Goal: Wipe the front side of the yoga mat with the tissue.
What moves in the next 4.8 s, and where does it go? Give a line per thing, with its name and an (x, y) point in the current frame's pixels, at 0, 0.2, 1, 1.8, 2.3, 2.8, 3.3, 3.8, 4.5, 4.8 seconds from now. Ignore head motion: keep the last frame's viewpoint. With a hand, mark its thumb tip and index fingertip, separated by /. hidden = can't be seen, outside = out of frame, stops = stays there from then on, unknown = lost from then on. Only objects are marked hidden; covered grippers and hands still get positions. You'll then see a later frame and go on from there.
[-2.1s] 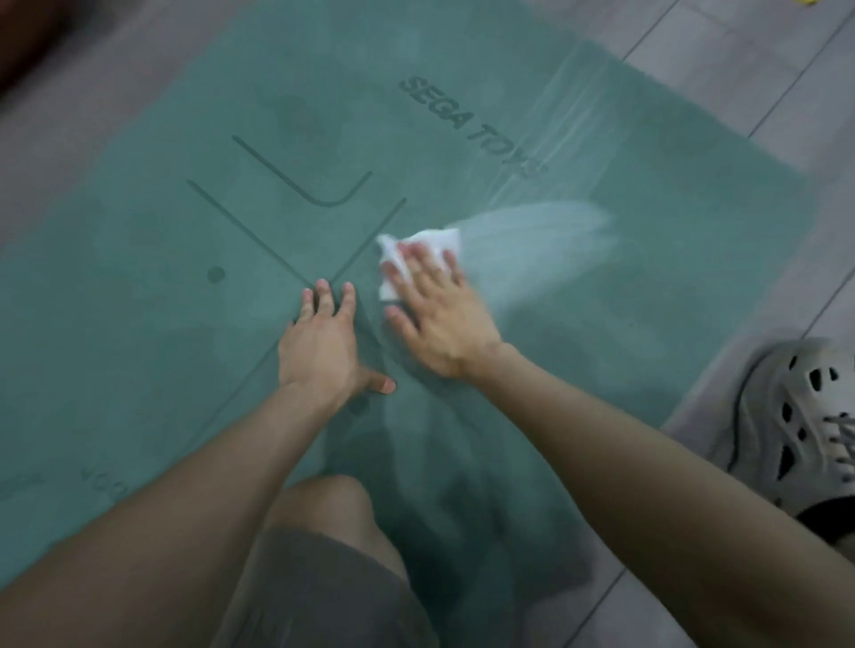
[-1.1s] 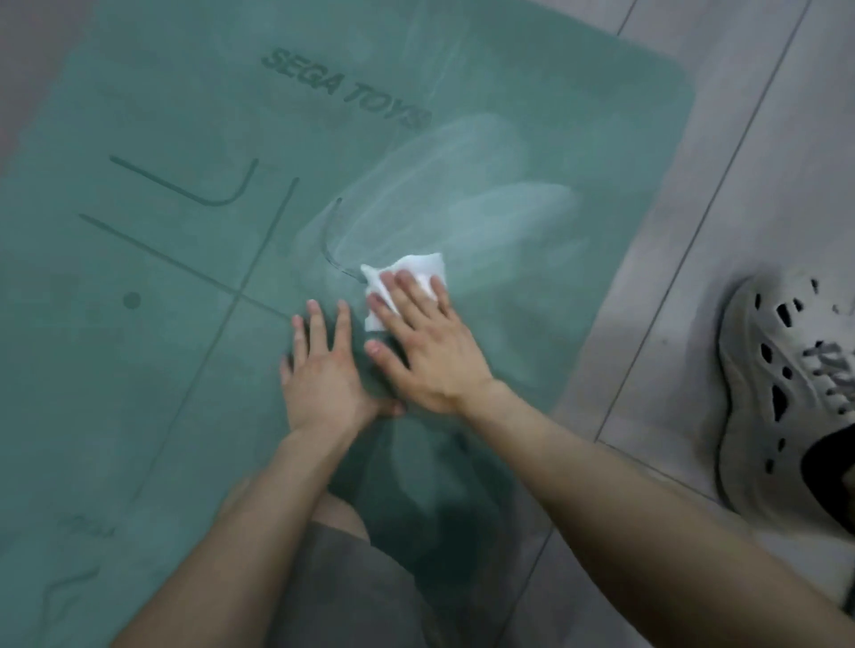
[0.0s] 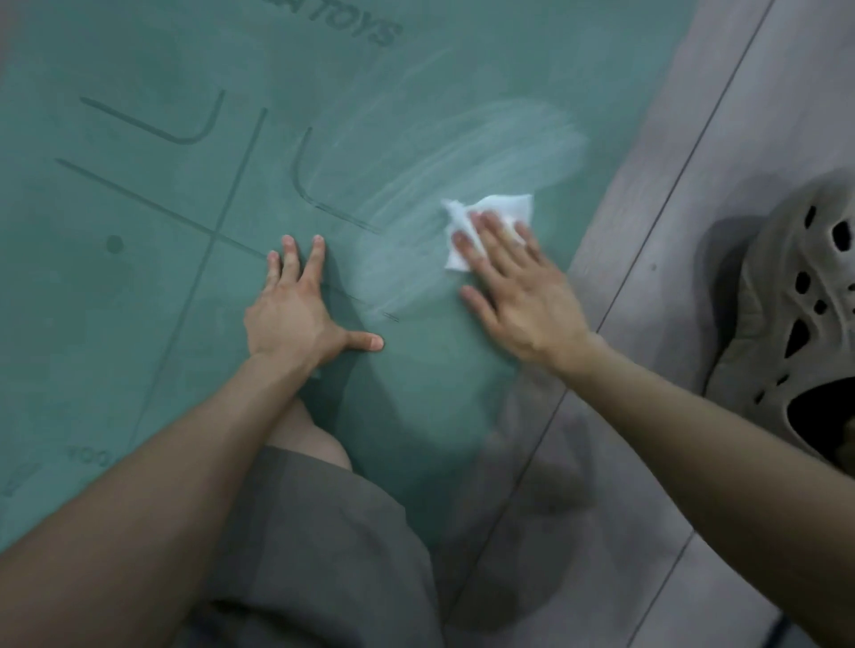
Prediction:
white tissue: (486, 231) (452, 266) (462, 329) (566, 41) (582, 152) (646, 40) outside outside (576, 35) (518, 69)
left hand: (395, 343)/(318, 226) (396, 341)/(318, 228) (401, 350)/(318, 235) (440, 274)/(428, 154) (446, 273)/(434, 148) (450, 264)/(434, 134) (489, 169)/(474, 24) (489, 175)/(490, 31) (491, 171)/(491, 27) (475, 157)/(454, 31)
right hand: (462, 280)/(464, 224) (413, 319)/(425, 259) (446, 393)/(442, 327) (556, 91)/(544, 66) (529, 203)/(557, 151) (580, 106)/(618, 45) (572, 71)/(617, 4) (577, 78)/(624, 11) (541, 117)/(543, 52) (483, 157)/(489, 87)

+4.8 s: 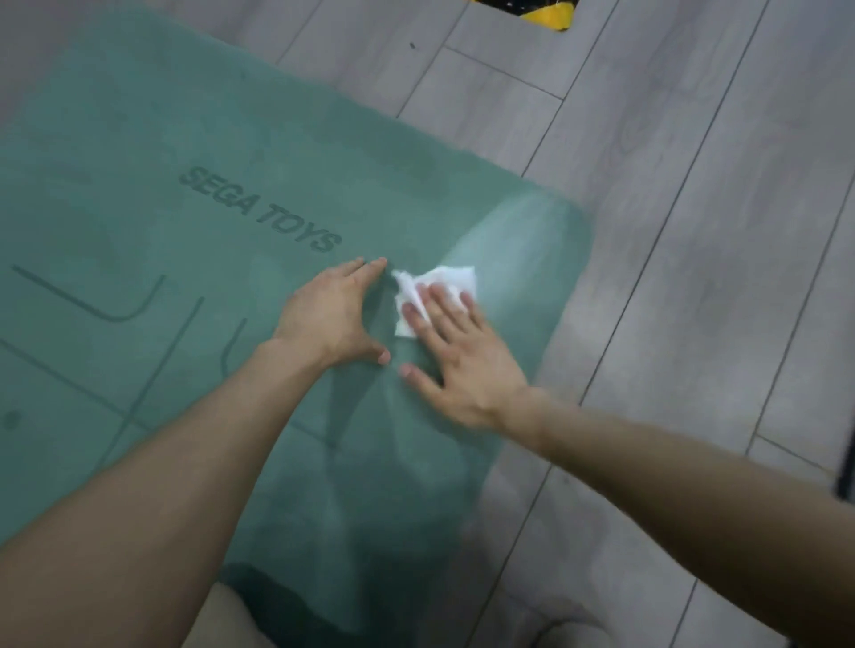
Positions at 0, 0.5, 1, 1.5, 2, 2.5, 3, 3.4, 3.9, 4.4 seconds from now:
white tissue: (434, 299) (414, 257) (387, 280) (364, 263) (344, 233) (312, 216) (235, 254) (358, 178) (335, 153) (370, 159)
left hand: (397, 362)/(382, 251) (360, 370)/(320, 247) (360, 367)/(324, 245) (274, 379)/(227, 279) (261, 381)/(185, 270) (256, 386)/(180, 272) (256, 384)/(180, 269) (252, 385)/(177, 267) (263, 387)/(192, 268) (344, 344)/(309, 213)
right hand: (404, 365)/(412, 298) (382, 321)/(395, 259) (369, 343)/(371, 281) (334, 328)/(345, 264) (319, 285)/(334, 226) (290, 264)/(304, 213) (235, 319)/(229, 267) (333, 229)/(346, 180) (359, 252)/(378, 202) (342, 190)/(353, 149)

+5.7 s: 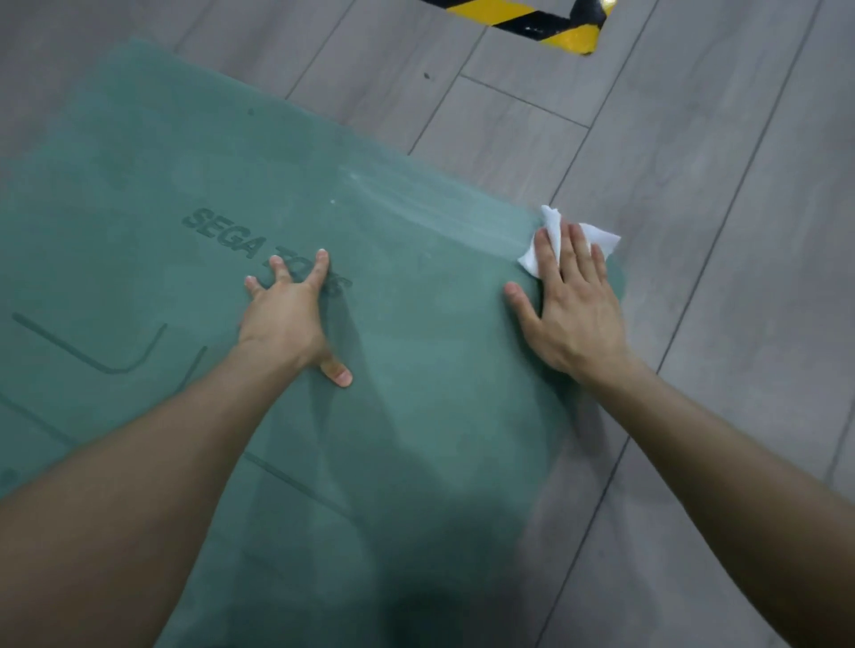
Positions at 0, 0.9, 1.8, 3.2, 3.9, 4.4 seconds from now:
white tissue: (568, 246) (580, 248) (373, 212) (537, 266) (645, 545) hidden
left hand: (362, 391)/(326, 243) (381, 397)/(341, 249) (363, 390)/(301, 248) (312, 456)/(266, 319) outside unknown
right hand: (512, 283)/(549, 229) (511, 284)/(558, 226) (351, 260)/(351, 208) (488, 300)/(518, 250) (695, 622)/(646, 460) unknown

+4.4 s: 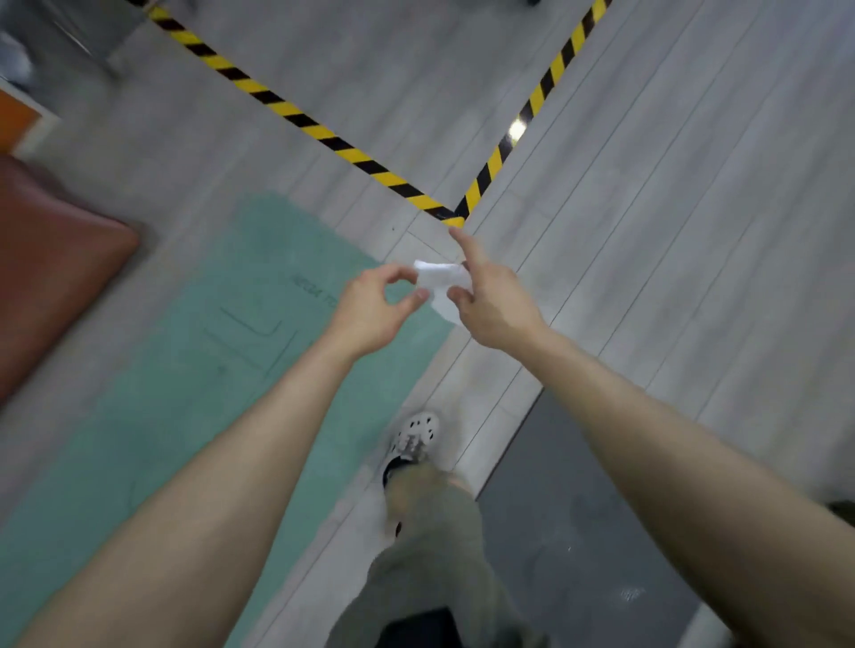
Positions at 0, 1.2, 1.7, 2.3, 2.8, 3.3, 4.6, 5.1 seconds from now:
white tissue: (442, 287) outside outside outside outside outside (235, 334) (184, 336)
left hand: (427, 293)/(421, 283) outside outside (96, 87)/(111, 122) outside/(1, 249) (62, 253)/(91, 258) (228, 305)/(248, 300) (197, 296)/(224, 295)
right hand: (456, 289)/(455, 231) outside outside outside outside outside/(5, 357) (225, 318)/(246, 328) (176, 317)/(197, 331)

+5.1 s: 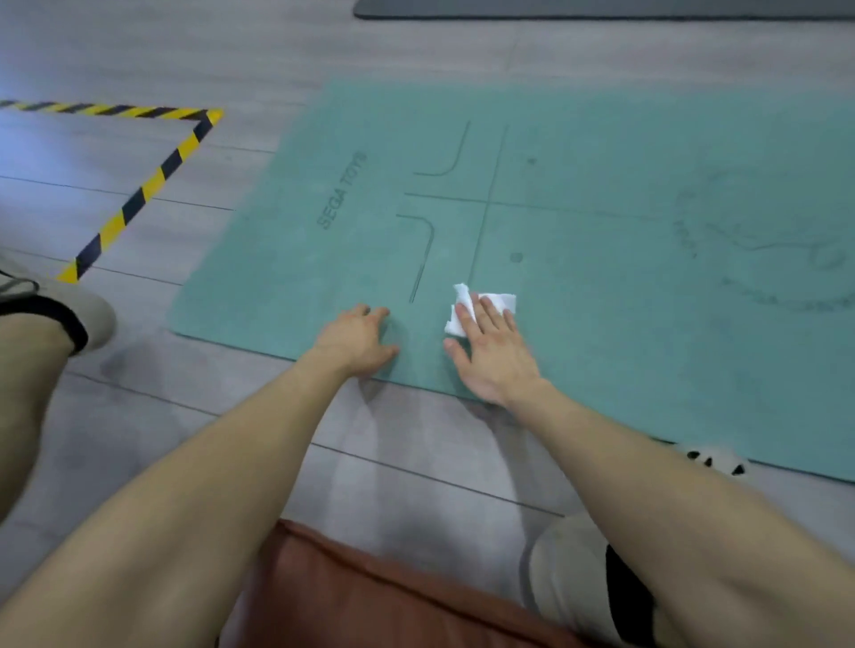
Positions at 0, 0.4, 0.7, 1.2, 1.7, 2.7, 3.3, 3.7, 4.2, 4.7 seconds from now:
white tissue: (480, 311) (489, 232) (435, 258) (460, 289) (399, 307) (461, 246) (460, 228) (354, 294) (422, 316) (477, 289)
left hand: (401, 347)/(385, 308) (404, 351)/(377, 281) (381, 342)/(365, 278) (368, 349)/(337, 284) (339, 368)/(341, 309) (324, 357)/(299, 304) (321, 367)/(301, 301) (325, 361)/(309, 294) (358, 363)/(342, 286) (358, 369)/(346, 302)
right hand: (450, 342)/(463, 305) (445, 251)/(476, 229) (425, 289)/(425, 256) (440, 326)/(447, 287) (384, 343)/(385, 313) (432, 271)/(448, 243) (431, 250)/(449, 226) (347, 336)/(339, 299) (430, 362)/(415, 317) (461, 327)/(463, 287)

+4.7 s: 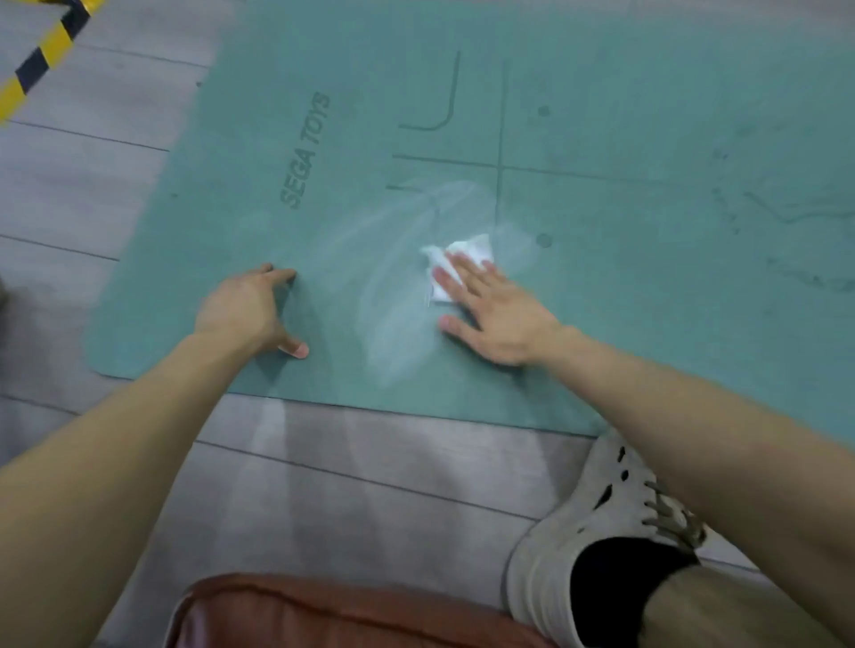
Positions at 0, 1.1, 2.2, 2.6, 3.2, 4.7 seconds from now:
white tissue: (460, 267) (439, 179) (421, 231) (413, 309) (483, 320) (442, 256)
left hand: (315, 367)/(295, 279) (340, 299)/(323, 201) (335, 297)/(324, 232) (343, 362)/(335, 290) (340, 366)/(337, 301) (273, 370)/(238, 311)
right hand: (441, 315)/(442, 263) (421, 212)/(420, 172) (385, 280)/(403, 231) (389, 373)/(397, 311) (453, 373)/(461, 315) (407, 298)/(424, 249)

